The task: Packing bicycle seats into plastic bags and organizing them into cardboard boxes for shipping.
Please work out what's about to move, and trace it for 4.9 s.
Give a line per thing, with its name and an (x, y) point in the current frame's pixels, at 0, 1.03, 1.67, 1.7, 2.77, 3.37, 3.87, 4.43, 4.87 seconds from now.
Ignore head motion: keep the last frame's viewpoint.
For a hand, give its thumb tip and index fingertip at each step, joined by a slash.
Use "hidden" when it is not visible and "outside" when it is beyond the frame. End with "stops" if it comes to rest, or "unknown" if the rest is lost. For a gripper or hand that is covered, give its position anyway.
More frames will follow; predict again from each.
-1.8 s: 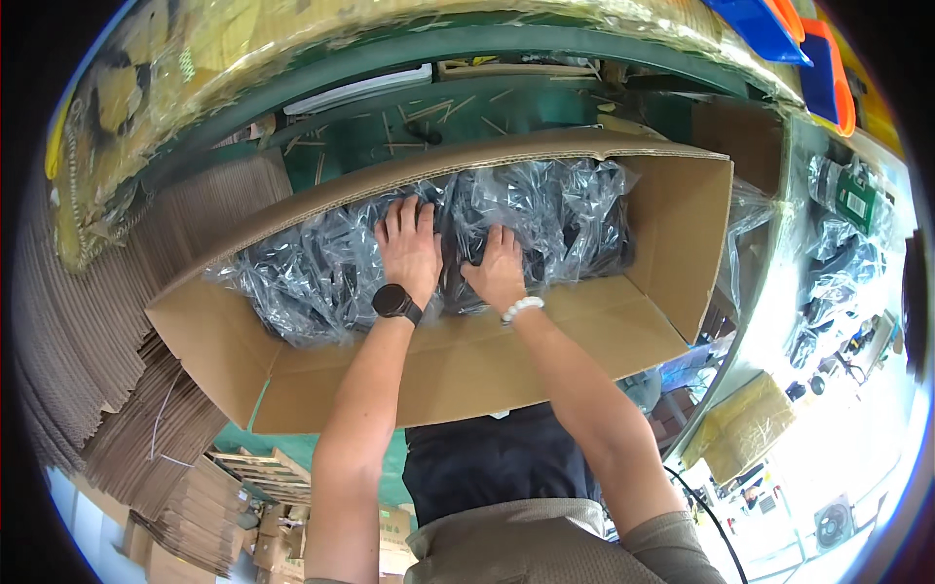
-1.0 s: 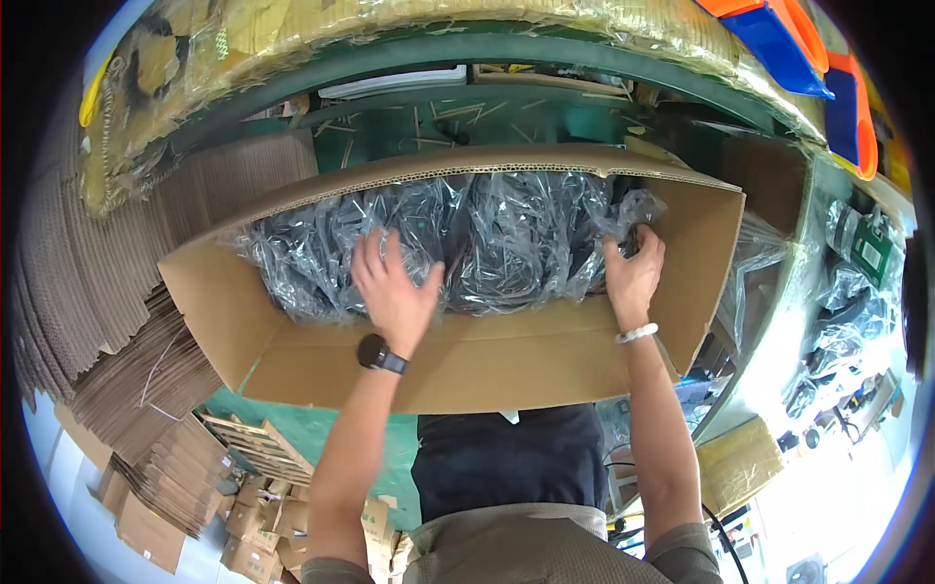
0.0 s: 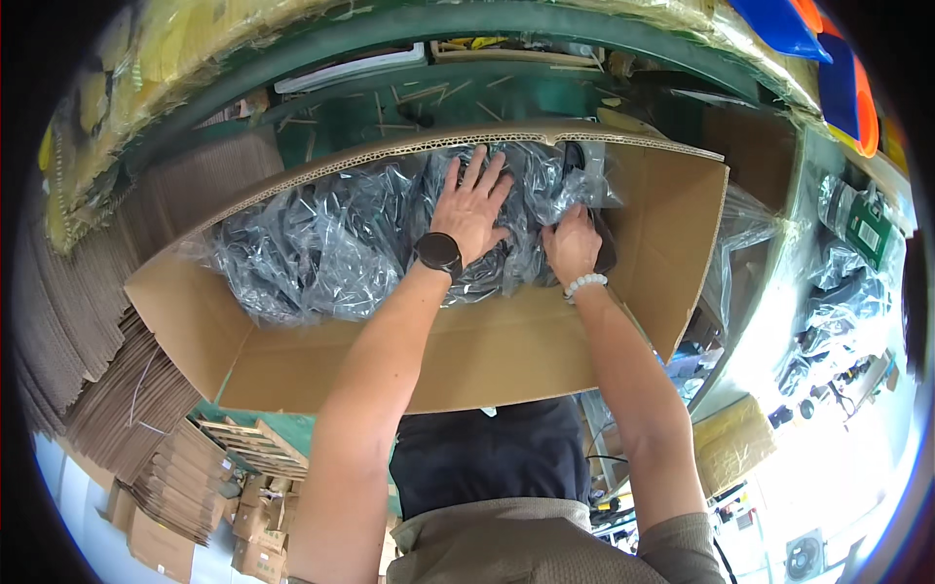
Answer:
cardboard box of bagged seats: (435, 270) (378, 272) (357, 261) (358, 262) (426, 245) (415, 236) (380, 250) (326, 261) (318, 261)
orange and blue tape dispenser: (782, 25) (782, 25) (782, 25) (782, 25) (782, 25) outside (620, 180) (421, 235) (437, 234)
black bicycle seat in plastic bag: (579, 212) (445, 215) (445, 215) (445, 215) hidden hidden hidden hidden hidden
left hand: (504, 233)/(508, 181) (303, 312)/(253, 291) (271, 295)/(235, 259) (271, 295)/(235, 259) (364, 283)/(340, 235) (360, 270)/(343, 232) (364, 269)/(352, 233) (337, 288)/(339, 260) (336, 273)/(327, 247)
right hand: (547, 225)/(569, 213) (545, 205)/(579, 175) (536, 235)/(572, 174) (513, 268)/(543, 202) (630, 208)/(665, 209) unknown

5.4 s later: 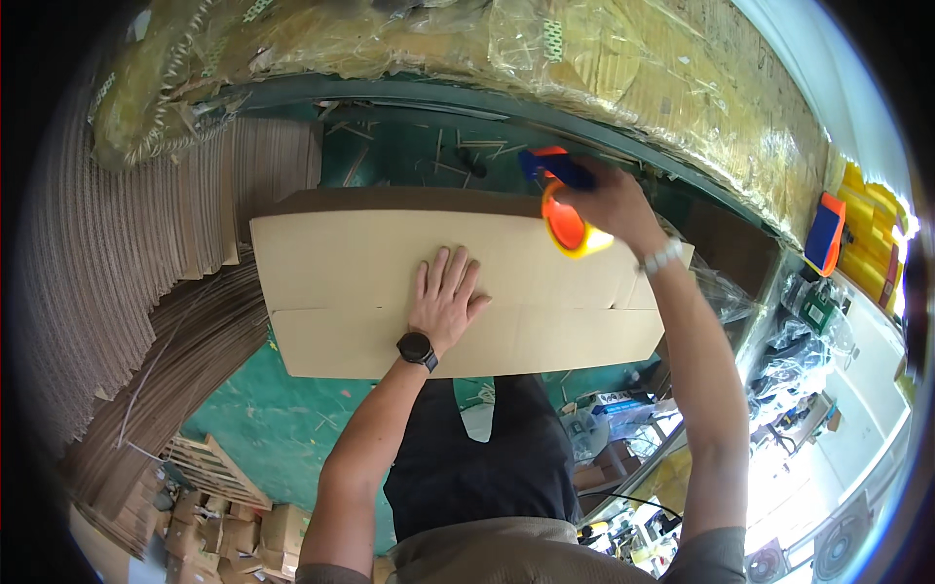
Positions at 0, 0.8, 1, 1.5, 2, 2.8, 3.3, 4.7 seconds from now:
cardboard box of bagged seats: (467, 292) (469, 300) (464, 300) (478, 298) (481, 320) (392, 338) (407, 274) (517, 288)
orange and blue tape dispenser: (565, 200) (550, 226) (563, 275) (491, 417) (492, 408) (439, 356) (314, 311) (630, 306)
left hand: (483, 298)/(473, 265) (485, 306)/(475, 277) (476, 296)/(468, 268) (466, 293)/(461, 263) (442, 313)/(423, 291) (287, 368)/(303, 367) (262, 280)/(265, 278) (618, 319)/(618, 296)
right hand: (559, 192)/(570, 166) (524, 197)/(544, 205) (544, 242)/(564, 232) (482, 437)/(505, 412) (496, 416)/(505, 385) (442, 411)/(403, 389) (323, 355)/(296, 322) (662, 338)/(653, 308)

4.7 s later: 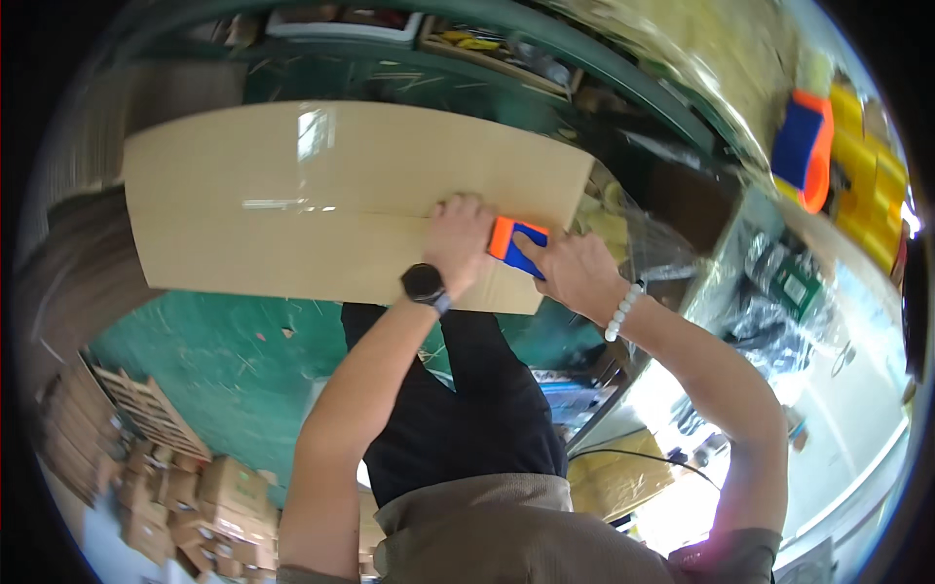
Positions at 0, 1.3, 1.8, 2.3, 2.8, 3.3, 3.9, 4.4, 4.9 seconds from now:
cardboard box of bagged seats: (358, 204) (353, 198) (328, 163) stops
orange and blue tape dispenser: (520, 245) (706, 236) (710, 19) (485, 234) (131, 363) (145, 427) (100, 443) (168, 549) (680, 525)
empty cardboard box: hidden hidden (43, 372) hidden (47, 406) (46, 407) (68, 441) (157, 549) outside
left hand: (488, 253)/(485, 221) (551, 301)/(554, 280) (226, 352)/(235, 348) unknown
right hand: (545, 283)/(532, 240) (667, 282)/(741, 245) (704, 63)/(724, 13) (469, 249)/(495, 210) (168, 404)/(153, 374) (174, 455)/(162, 435) (130, 476)/(115, 432) (215, 568)/(200, 561) (598, 530)/(625, 525)

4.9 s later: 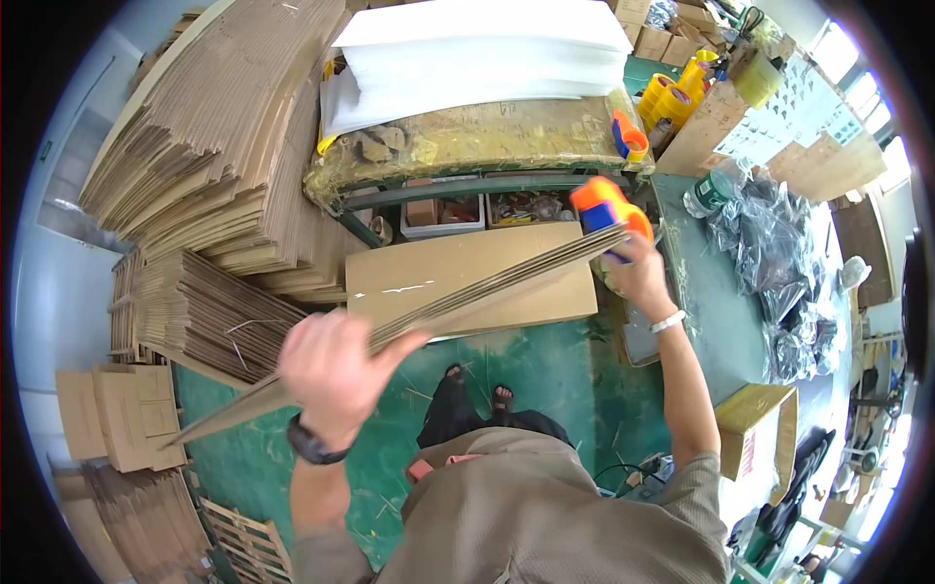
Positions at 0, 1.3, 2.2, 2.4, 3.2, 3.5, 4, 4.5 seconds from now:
orange and blue tape dispenser: (609, 215) (523, 150) (543, 155) (542, 157) (566, 189) (571, 193) (621, 160) (581, 195)
empty cardboard box: (424, 321) (382, 317) (426, 328) (408, 299) (424, 299) (423, 305) (429, 265) (417, 297)
left hand: (420, 340)/(367, 333) (362, 396)/(360, 399) (387, 453)/(389, 440) (342, 402)/(348, 389) (274, 409)/(268, 415) (247, 440)/(236, 440) (255, 429)/(244, 424) (341, 399)/(308, 376)
right hand: (609, 261)/(609, 243) (553, 177)/(542, 161) (576, 185)/(564, 170) (580, 187)/(565, 174) (590, 231)/(587, 217) (598, 227)/(599, 217) (619, 178)/(629, 183) (560, 247)/(567, 213)

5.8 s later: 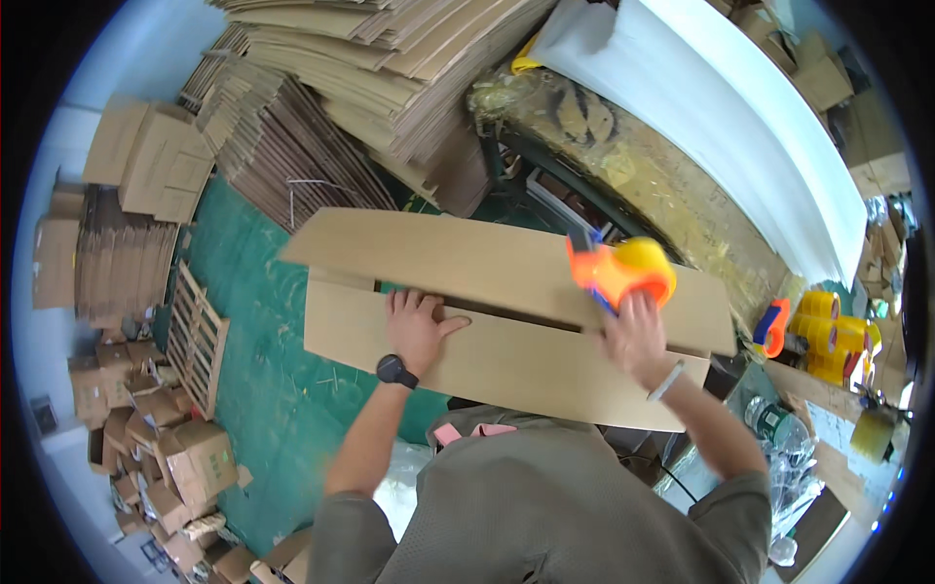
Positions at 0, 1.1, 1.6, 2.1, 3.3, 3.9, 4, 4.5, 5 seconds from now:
orange and blue tape dispenser: (621, 273) (552, 216) (524, 328) (487, 430) (364, 284) (373, 285) (370, 280) (374, 265) (596, 336)
empty cardboard box: (504, 314) (462, 314) (478, 302) (487, 309) (367, 312) (393, 283) (393, 285) (369, 281) (486, 307)
left hand: (465, 321)/(439, 310) (512, 336)/(517, 297) (506, 312)/(516, 284) (507, 303)/(515, 274) (302, 258)/(309, 267) (358, 260)/(367, 262) (357, 258)/(371, 257) (351, 218)/(345, 231) (496, 254)/(474, 229)
right hand: (596, 330)/(604, 300) (532, 200)/(541, 207) (507, 358)/(544, 330) (487, 418)/(504, 411) (383, 310)/(358, 275) (389, 316)/(375, 280) (383, 308)/(369, 271) (384, 290)/(378, 255) (612, 361)/(597, 328)

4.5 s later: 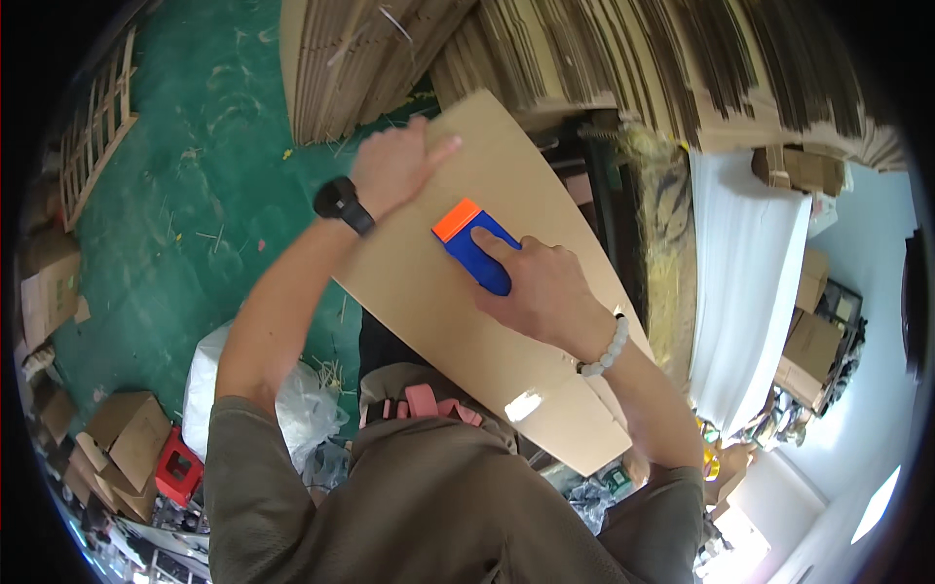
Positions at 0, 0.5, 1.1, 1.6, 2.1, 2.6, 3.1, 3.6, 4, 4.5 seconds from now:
orange and blue tape dispenser: (478, 245) (593, 405) (632, 446) (668, 386) stops
empty cardboard box: (489, 285) (575, 373) (620, 407) (609, 401) (594, 398) (571, 397) (599, 440) (593, 496) (580, 474) (606, 518)
left hand: (459, 145)/(417, 138) (573, 301)/(573, 265) (577, 339)/(595, 310) (567, 335)/(587, 307) (567, 327)/(585, 299) (357, 119)/(336, 119) (325, 258)/(346, 243) (524, 466)/(553, 461) (522, 462)/(527, 445) (571, 520)/(581, 518)
right hand: (483, 291)/(486, 235) (593, 427)/(595, 397) (631, 466)/(635, 448) (655, 396)/(673, 387) (571, 387)/(567, 381) (612, 441)/(603, 442) (529, 516)/(532, 501) (539, 474)/(535, 462) (497, 475)/(488, 466) (575, 503)/(583, 514)

